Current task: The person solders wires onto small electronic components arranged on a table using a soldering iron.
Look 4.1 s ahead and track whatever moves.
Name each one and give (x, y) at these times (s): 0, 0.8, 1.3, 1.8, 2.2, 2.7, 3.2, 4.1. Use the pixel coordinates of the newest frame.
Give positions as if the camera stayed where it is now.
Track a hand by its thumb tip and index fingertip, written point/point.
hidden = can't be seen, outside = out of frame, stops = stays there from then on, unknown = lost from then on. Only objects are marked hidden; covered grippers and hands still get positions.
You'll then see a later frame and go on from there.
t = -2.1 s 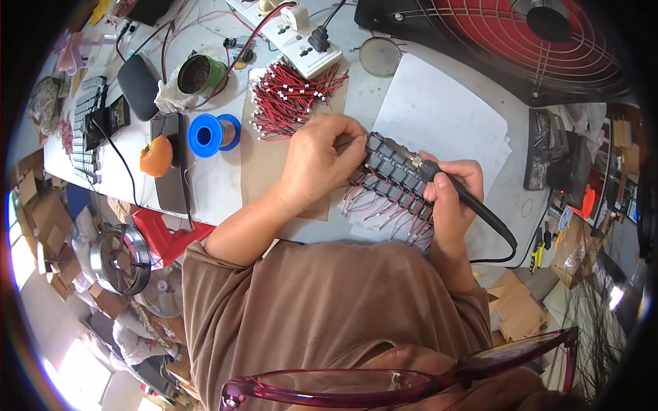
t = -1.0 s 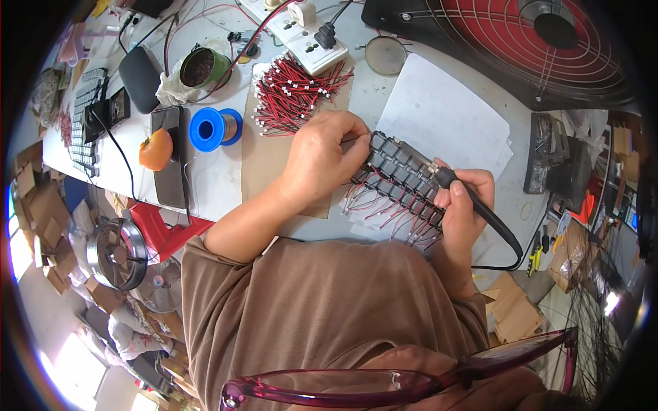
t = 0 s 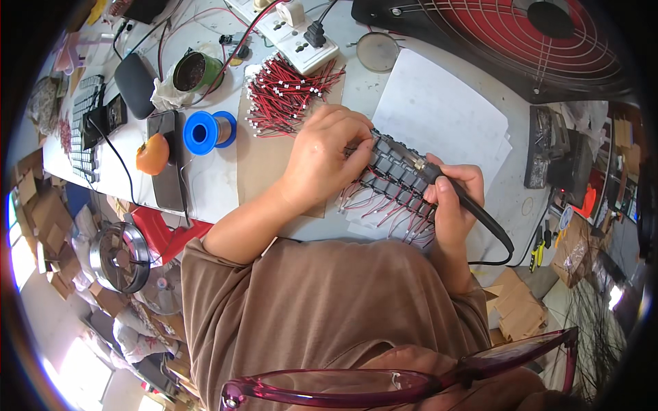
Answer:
black soldering iron: (445, 182) (451, 183) (453, 182) (455, 181) (457, 183) (458, 185) (458, 183) (451, 182)
red and black wire with white plug: hidden hidden hidden hidden (291, 146) (366, 150) (357, 147) (348, 147)
left hand: (367, 143)/(367, 138) (368, 143)/(367, 139) (366, 147)/(361, 134) (272, 147)/(273, 140) (289, 153)/(287, 138) (364, 149)/(377, 141) (370, 150)/(374, 146) (359, 148)/(361, 142)
right hand: (440, 177)/(448, 170) (450, 178)/(455, 171) (452, 178)/(455, 170) (458, 177)/(457, 169) (459, 176)/(459, 169) (458, 178)/(460, 170) (458, 178)/(461, 170) (447, 174)/(451, 167)

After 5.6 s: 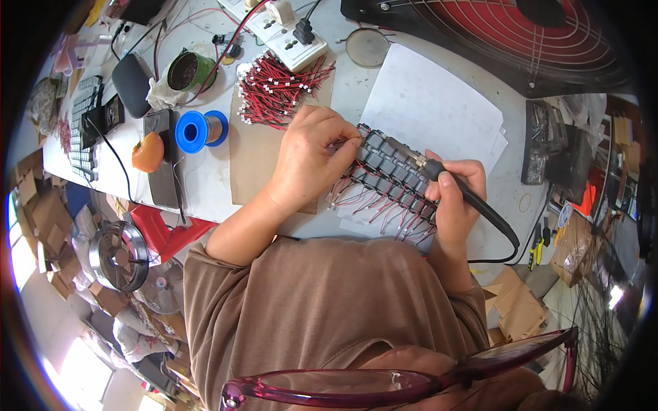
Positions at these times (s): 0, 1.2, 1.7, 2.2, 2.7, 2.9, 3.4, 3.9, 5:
red and black wire with white plug: (341, 143) (351, 155) (351, 154) (351, 153) (356, 151) (342, 139) (353, 147) (360, 149) (363, 149)
left hand: (353, 143)/(353, 138) (364, 150)/(369, 145) (363, 149)/(368, 143) (364, 148)/(369, 140) (366, 151)/(367, 138) (349, 148)/(349, 130) (349, 143)/(353, 136) (354, 145)/(359, 136) (354, 144)/(360, 137)

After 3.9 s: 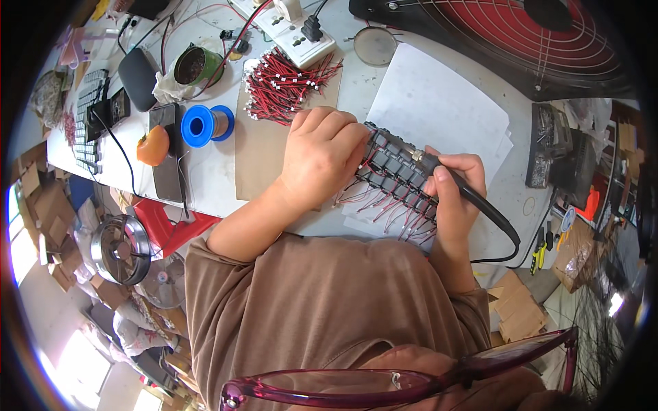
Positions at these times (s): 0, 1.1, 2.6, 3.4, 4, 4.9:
black soldering iron: (444, 174) (448, 176) (469, 188) (461, 184) (459, 194) (462, 192)
red and black wire with white plug: hidden hidden (344, 135) (372, 147) (382, 145) (385, 146)
left hand: (360, 143)/(366, 134) (361, 142)/(366, 135) (339, 137)/(345, 125) (383, 150)/(385, 143) (390, 150)/(390, 146) (390, 150)/(389, 146)
right hand: (438, 167)/(445, 158) (445, 168)/(450, 159) (473, 185)/(474, 175) (462, 180)/(465, 172) (459, 191)/(463, 183) (461, 188)/(465, 180)

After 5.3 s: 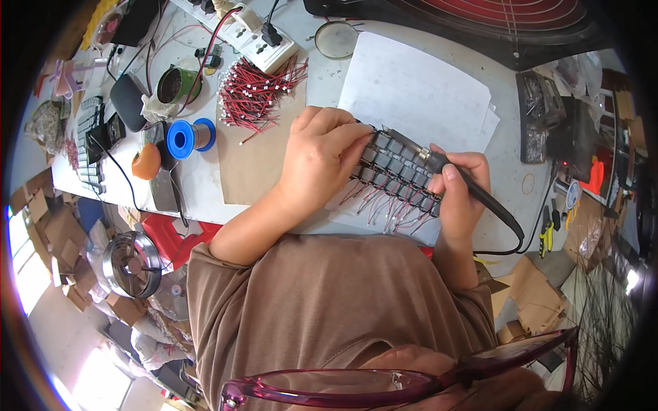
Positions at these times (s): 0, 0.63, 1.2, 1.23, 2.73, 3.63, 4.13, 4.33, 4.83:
black soldering iron: (449, 171) (440, 165) (438, 165) (438, 165) (459, 171) (470, 176) (455, 176) (455, 176) (448, 174)
red and black wire with white plug: (365, 135) (346, 144) (360, 132) (360, 132) hidden hidden hidden hidden hidden
red and black wire with white plug: hidden hidden hidden hidden (264, 123) (264, 136) (366, 146) (365, 136) (359, 140)
left hand: (364, 140)/(365, 134) (352, 137)/(353, 131) (352, 135)/(359, 128) (352, 135)/(359, 128) (259, 134)/(259, 126) (260, 143)/(259, 135) (362, 149)/(366, 140) (364, 142)/(366, 137) (364, 139)/(365, 135)
right hand: (450, 167)/(450, 157) (438, 160)/(439, 152) (434, 158)/(437, 152) (433, 158)/(438, 151) (462, 167)/(461, 158) (475, 177)/(472, 163) (457, 172)/(458, 163) (454, 172)/(458, 163) (444, 170)/(449, 159)

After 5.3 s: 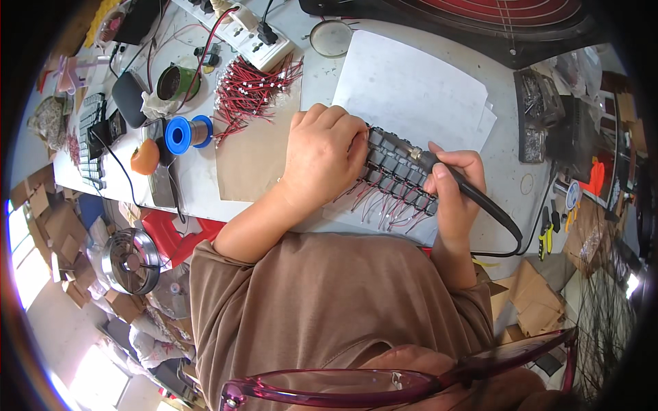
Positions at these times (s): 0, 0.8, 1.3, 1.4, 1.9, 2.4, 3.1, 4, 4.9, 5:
black soldering iron: (443, 171) (441, 171) (456, 178) (457, 179) (448, 180) (443, 180) (463, 179) (465, 169) (461, 184) (459, 182)
red and black wire with white plug: hidden hidden hidden hidden hidden hidden hidden (265, 139) (371, 138) (371, 139)
left hand: (358, 137)/(363, 132) (362, 138)/(364, 135) (361, 139)/(366, 134) (362, 138)/(368, 132) (370, 142)/(374, 136) (370, 142)/(375, 136) (342, 139)/(346, 127) (262, 150)/(259, 143) (374, 142)/(375, 135) (374, 142)/(375, 138)
right hand: (438, 165)/(443, 157) (434, 166)/(440, 157) (456, 175)/(460, 165) (455, 174)/(460, 166) (444, 174)/(450, 166) (438, 177)/(445, 167) (463, 176)/(463, 166) (468, 167)/(467, 159) (461, 178)/(463, 172) (458, 178)/(462, 171)

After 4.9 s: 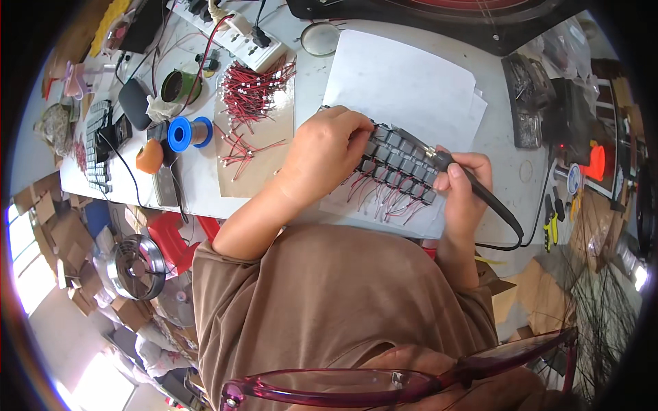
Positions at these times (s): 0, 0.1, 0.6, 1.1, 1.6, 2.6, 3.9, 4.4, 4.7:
black soldering iron: (454, 170) (453, 168) (446, 168) (452, 172) (451, 172) (456, 171) (446, 158) (445, 158) (457, 161)
red and black wire with white plug: (362, 129) (362, 131) (369, 130) (381, 134) (381, 135) (378, 146) hidden hidden hidden
left hand: (365, 133)/(366, 127) (365, 133)/(366, 130) (367, 131)/(366, 127) (376, 138)/(378, 133) (375, 136)/(377, 132) (375, 146)/(379, 136) (370, 136)/(369, 133) stops
right hand: (453, 163)/(456, 157) (451, 163)/(454, 157) (442, 161)/(446, 155) (450, 168)/(456, 160) (446, 167)/(452, 161) (456, 165)/(459, 160) (444, 153)/(445, 147) (443, 153)/(444, 146) (454, 154)/(459, 148)

